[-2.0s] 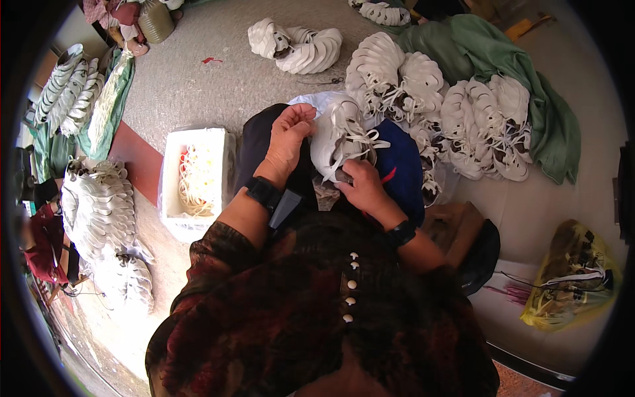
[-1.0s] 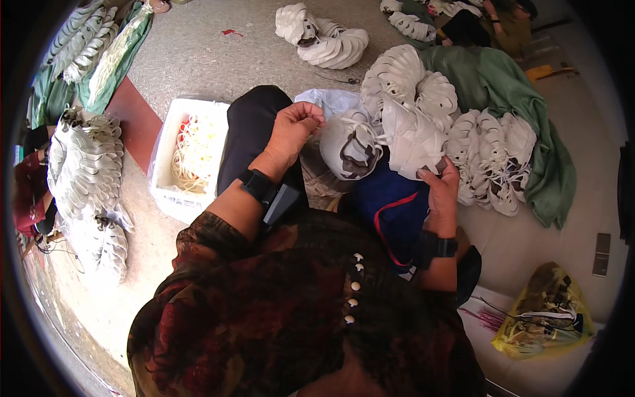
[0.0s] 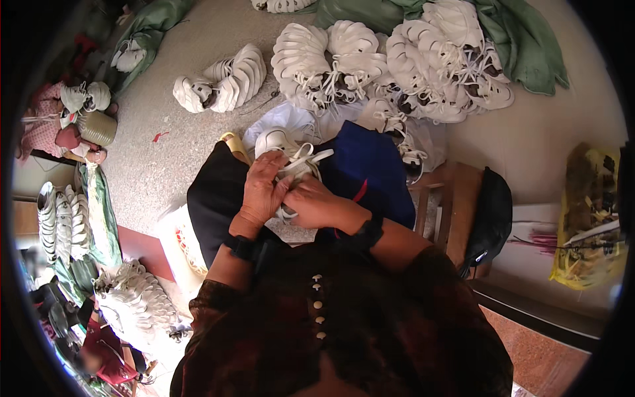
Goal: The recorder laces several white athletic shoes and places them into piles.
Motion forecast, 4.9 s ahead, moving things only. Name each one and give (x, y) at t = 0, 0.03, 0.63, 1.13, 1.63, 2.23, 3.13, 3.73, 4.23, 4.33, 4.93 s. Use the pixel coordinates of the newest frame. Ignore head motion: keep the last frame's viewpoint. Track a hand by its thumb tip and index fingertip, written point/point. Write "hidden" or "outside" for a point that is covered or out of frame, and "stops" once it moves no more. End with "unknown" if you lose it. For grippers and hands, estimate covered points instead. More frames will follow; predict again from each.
stack of white laced shoe uppers: (286, 159) (284, 157) (284, 154) (280, 160) (278, 163) (280, 177) (280, 177) (280, 169) (287, 180) (281, 181) (280, 177)
white cord: hidden hidden (293, 135) (291, 137) (261, 113) (228, 93) (210, 178) (229, 240) (215, 249) (212, 252) (217, 247)
left hand: (289, 176)/(283, 160) (291, 177)/(286, 160) (288, 176)/(288, 159) (280, 171)/(282, 156) (263, 139)/(247, 114) (180, 155)/(189, 157) (218, 181)/(226, 181) (261, 186)/(267, 184) (281, 184)/(298, 175) stops
right hand: (295, 211)/(288, 198) (298, 216)/(291, 203) (332, 125)/(329, 125) (325, 146)/(322, 147) (274, 113)/(274, 116) (315, 34)/(298, 30) (305, 180)/(305, 172) (294, 215)/(293, 189) (310, 230)/(298, 199) (307, 236)/(294, 198) (313, 232)/(293, 199)

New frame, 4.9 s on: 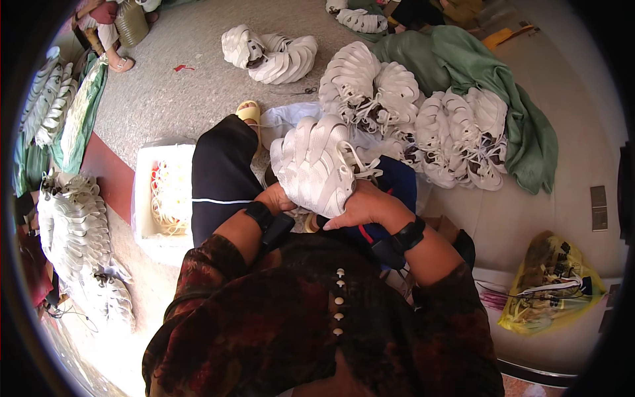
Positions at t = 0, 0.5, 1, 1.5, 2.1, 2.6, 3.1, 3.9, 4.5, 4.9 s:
stack of white laced shoe uppers: (386, 162) (386, 162) (386, 162) (386, 162) (384, 161) (385, 157) (438, 151) (352, 166) (342, 159) (339, 158)
stack of white laced shoe uppers: (316, 164) (314, 161) (327, 141) (330, 151) (326, 154) (328, 152) (330, 156) (299, 153) hidden hidden
white cord: (224, 201) (223, 202) (231, 200) (338, 172) (328, 170) (328, 171) (332, 160) (243, 188) (240, 192) (235, 190)
left hand: (316, 175)/(327, 169) (306, 161)/(321, 161) (310, 159)/(313, 147) (328, 178)/(325, 173) (319, 175)/(318, 173) (323, 172)/(321, 171) (328, 164)/(326, 166) (343, 191)/(351, 166) (328, 181)/(334, 164) (292, 166)/(295, 166)
right hand: (330, 225)/(322, 188) (325, 216)/(317, 182) (292, 177)/(295, 167) (359, 162)/(360, 164) (381, 188)/(385, 179) (386, 177)/(386, 174) (453, 181)/(454, 159) (365, 229)/(352, 195) (351, 216)/(346, 182) (329, 223)/(330, 192)

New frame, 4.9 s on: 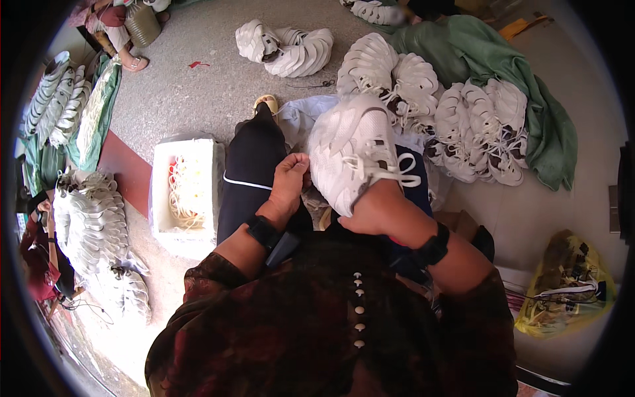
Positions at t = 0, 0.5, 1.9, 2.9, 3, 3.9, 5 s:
stack of white laced shoe uppers: (355, 151) (345, 125) (387, 123) (410, 128) (397, 130) (325, 133) hidden
white cord: (250, 185) (256, 184) (378, 175) (385, 161) (387, 155) (248, 178) (233, 194)
stack of white laced shoe uppers: hidden hidden (378, 154) (443, 128) (453, 132) (383, 151) (339, 141)
left hand: (307, 160)/(311, 160) (397, 172)/(398, 165) (381, 169)/(370, 176) (378, 160)/(372, 159) (380, 157)/(376, 156) (375, 171)/(388, 153) (422, 201)/(419, 188)
right hand: (344, 217)/(346, 186) (338, 193)/(329, 173) (393, 179)/(390, 176) (455, 140)/(447, 134) (476, 154)/(467, 142) (390, 201)/(391, 173) (353, 184)/(352, 162)

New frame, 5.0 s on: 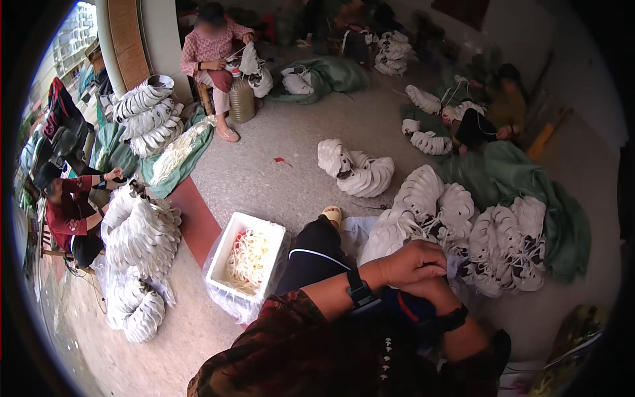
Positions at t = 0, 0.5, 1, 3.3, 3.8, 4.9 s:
white cord: (319, 255) (447, 250) (462, 233) (428, 244) (418, 245) (404, 251)
stack of white laced shoe uppers: (395, 238) (409, 233) (411, 250) (436, 252) (422, 242) (402, 234)
stack of white laced shoe uppers: hidden hidden hidden (442, 302) (433, 302) (447, 273)
left hand: (442, 277)/(442, 270) (440, 247)/(446, 241) (434, 261)/(450, 234) (426, 245)/(418, 254) (425, 242)/(411, 249) (430, 281)/(444, 270)
right hand: (398, 270)/(400, 256) (454, 246)/(451, 241) (499, 207)/(504, 204) (434, 323)/(434, 321) (413, 319)/(414, 321) (453, 306)/(458, 269)

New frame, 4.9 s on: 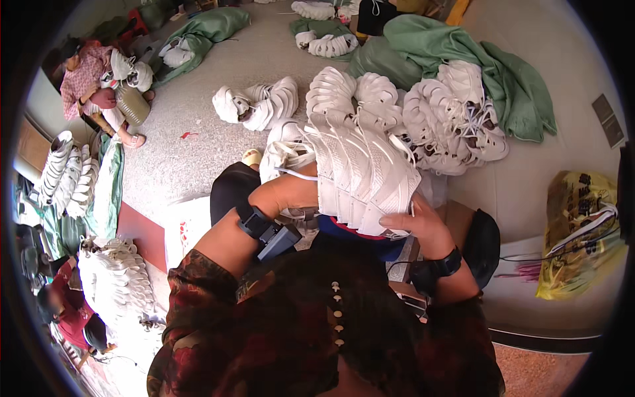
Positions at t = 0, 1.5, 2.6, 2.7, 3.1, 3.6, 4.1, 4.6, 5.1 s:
white cord: (298, 175) (307, 165) (325, 182) (333, 180) (338, 192) (345, 186) (319, 168) (320, 156) (324, 187)
stack of white laced shoe uppers: (286, 157) (285, 155) (321, 150) (327, 147) (321, 142) (316, 141) (313, 137) (300, 149) (282, 158)
stack of white laced shoe uppers: (365, 179) (356, 176) (373, 180) (374, 177) (366, 172) (366, 164) (370, 167) (366, 185) hidden
stack of white laced shoe uppers: hidden hidden (399, 196) (399, 196) (396, 197) (399, 206) (415, 187) (455, 159) (383, 174)
left hand: (347, 196)/(361, 177) (350, 175)/(358, 179) (338, 185)/(331, 197) (334, 183)/(323, 197) (341, 195)/(331, 201) (333, 194)/(338, 190) (351, 178)/(349, 185) (355, 162)/(353, 169) (351, 209)/(371, 200)
right hand: (384, 220)/(378, 170) (334, 217)/(348, 203) (420, 160)/(418, 165) (396, 202)/(397, 197) (375, 228)/(379, 219) (375, 228)/(382, 230) (405, 190)/(405, 191) (471, 206)/(465, 164) (419, 232)/(395, 193)

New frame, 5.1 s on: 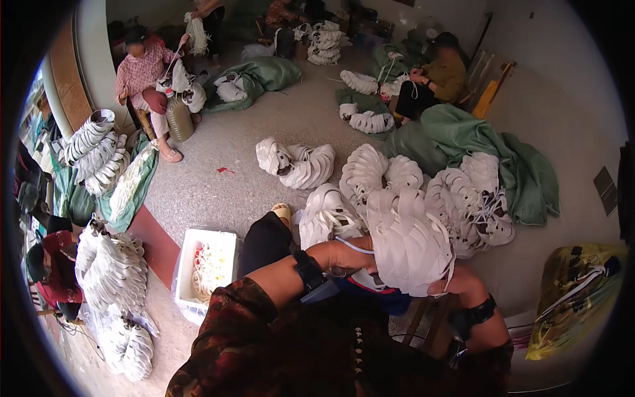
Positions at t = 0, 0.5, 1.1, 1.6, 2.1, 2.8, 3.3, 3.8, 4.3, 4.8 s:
white cord: (355, 247) (358, 241) (337, 229) (343, 250) (369, 241) (372, 222) (373, 232) (387, 218) (357, 231) (372, 267)
stack of white laced shoe uppers: (325, 216) (326, 217) (317, 218) (326, 219) (341, 216) (375, 206) (359, 196) (366, 184) (336, 208) (320, 223)
stack of white laced shoe uppers: (409, 241) (409, 237) (380, 254) (391, 246) (418, 252) (411, 241) (390, 233) (416, 200) (415, 233) (387, 278)
stack of white laced shoe uppers: (389, 246) (389, 246) (389, 246) (389, 246) (389, 246) (389, 246) (377, 257) (391, 247) (462, 206) (413, 233)
left hand: (374, 268)/(392, 263) (385, 252)/(392, 254) (377, 224)/(384, 231) (385, 247)/(400, 242) (395, 241)/(399, 245) (367, 227)/(353, 237) (373, 215)/(364, 236) (383, 210)/(374, 234) (393, 227)/(389, 239) (396, 257)/(412, 249)
right hand: (427, 292)/(413, 260) (419, 284)/(413, 249) (377, 271)/(378, 255) (382, 266)/(389, 256) (394, 239)/(414, 240) (412, 249)/(417, 249) (385, 274)/(382, 271) (386, 254)/(388, 250) (468, 234)/(470, 214) (431, 277)/(438, 249)

